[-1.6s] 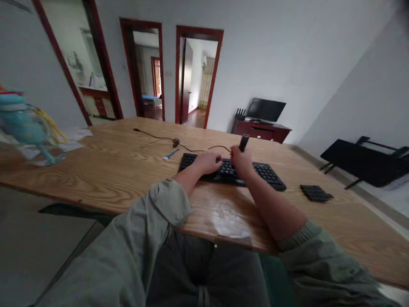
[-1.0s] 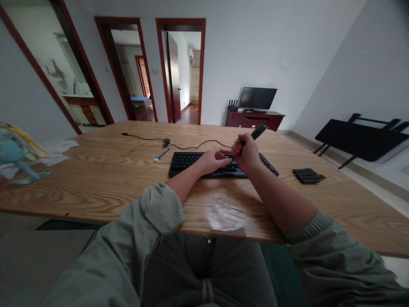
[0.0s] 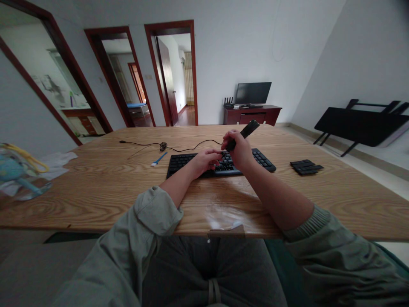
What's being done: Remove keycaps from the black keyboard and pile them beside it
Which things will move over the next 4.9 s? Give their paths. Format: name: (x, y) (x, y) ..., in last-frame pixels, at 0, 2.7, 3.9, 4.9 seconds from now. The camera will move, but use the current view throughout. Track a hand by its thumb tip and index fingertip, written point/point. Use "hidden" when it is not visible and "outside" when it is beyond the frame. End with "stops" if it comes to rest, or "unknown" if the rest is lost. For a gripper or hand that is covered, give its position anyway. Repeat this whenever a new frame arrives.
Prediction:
black keycap prying tool: (245, 132) (330, 173) (281, 137) (239, 146)
left hand: (223, 157)/(222, 155) (186, 153)/(187, 151) (183, 152)/(184, 152) (216, 165)/(218, 158)
right hand: (229, 131)/(228, 138) (320, 185)/(318, 184) (253, 143)/(261, 148) (223, 144)/(228, 153)

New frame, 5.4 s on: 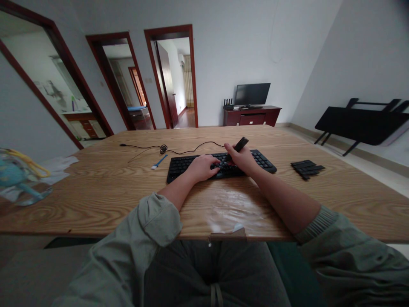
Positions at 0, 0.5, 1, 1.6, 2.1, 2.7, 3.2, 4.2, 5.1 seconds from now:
black keycap prying tool: (240, 146) (236, 146) (234, 150) (225, 144) (208, 149) (245, 138) (242, 182) hidden (338, 173)
black keycap: hidden hidden hidden hidden hidden hidden (238, 198) hidden (328, 183)
left hand: (219, 169)/(221, 164) (218, 168)/(220, 164) (220, 169)/(219, 167) (205, 157)/(202, 159) (199, 157)/(198, 157) (199, 158)/(198, 158) stops
right hand: (225, 145)/(229, 155) (222, 148)/(227, 156) (222, 156)/(223, 158) (215, 147)/(219, 155) (206, 154)/(208, 161) (230, 137)/(231, 144) (238, 195)/(234, 190) unknown

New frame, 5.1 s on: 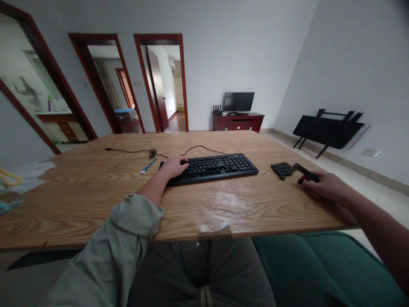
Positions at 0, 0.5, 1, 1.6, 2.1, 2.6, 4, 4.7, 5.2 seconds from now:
black keycap prying tool: (307, 173) (300, 172) (299, 172) (297, 173) (288, 169) hidden (220, 153) stops
black keycap: (300, 182) (291, 178) hidden hidden hidden hidden hidden hidden hidden
left hand: (188, 164)/(188, 162) (188, 164)/(188, 162) (188, 164)/(188, 162) (188, 164)/(188, 162) (188, 164)/(188, 163) (188, 165)/(188, 163) (201, 173)/(201, 173) stops
right hand: (301, 182)/(301, 182) (293, 180)/(294, 179) unknown

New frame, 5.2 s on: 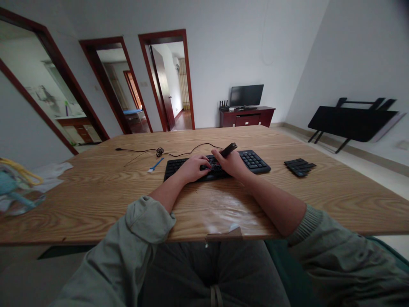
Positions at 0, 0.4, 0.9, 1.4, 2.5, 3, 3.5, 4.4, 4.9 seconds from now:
black keycap prying tool: (228, 151) (227, 150) (226, 149) (225, 150) (218, 146) (215, 146) (201, 150) (213, 177) (206, 202)
left hand: (210, 170)/(211, 170) (209, 169)/(212, 169) (209, 170)/(213, 170) (210, 170)/(212, 171) (197, 161)/(197, 161) stops
right hand: (213, 151)/(216, 161) (214, 151)/(219, 162) (213, 151)/(218, 161) (212, 153)/(217, 163) (208, 152)/(211, 155) (206, 152)/(209, 156) (197, 155)/(201, 160) (210, 185)/(207, 183) (213, 208)/(209, 201)

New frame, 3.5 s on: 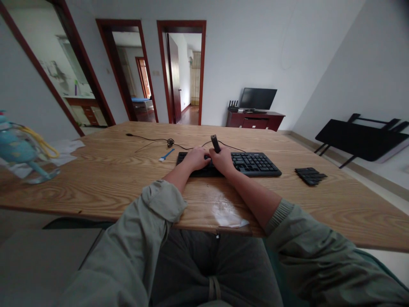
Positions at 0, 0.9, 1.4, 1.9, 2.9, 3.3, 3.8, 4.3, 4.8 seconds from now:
black keycap prying tool: (216, 145) (227, 173) (218, 196) (328, 168) (341, 183) (336, 184) (334, 182) (334, 182) (315, 152)
black keycap: hidden (217, 202) hidden hidden (327, 186) (323, 185) hidden hidden hidden
right hand: (212, 150)/(215, 155) (224, 180)/(220, 178) (225, 202)/(221, 195) (314, 176)/(311, 170) (333, 189)/(331, 184) (327, 189)/(325, 186) (326, 187)/(323, 184) (323, 187)/(324, 184) (296, 151)/(289, 155)

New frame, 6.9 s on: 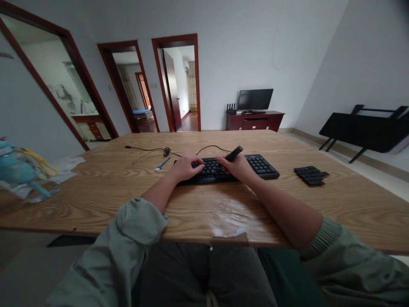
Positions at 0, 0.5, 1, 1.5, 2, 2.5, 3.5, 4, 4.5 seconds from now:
black keycap prying tool: (233, 154) (234, 152) (231, 152) (231, 152) (227, 153) (222, 149) (215, 147) (196, 154) (239, 146)
left hand: (203, 166)/(203, 166) (212, 172)/(213, 173) stops
right hand: (216, 158)/(223, 167) (219, 153)/(226, 166) (216, 154)/(225, 167) (217, 153)/(223, 166) (216, 159)/(222, 166) (212, 150)/(213, 156) (207, 154)/(210, 159) (194, 158)/(199, 165) (225, 153)/(232, 159)

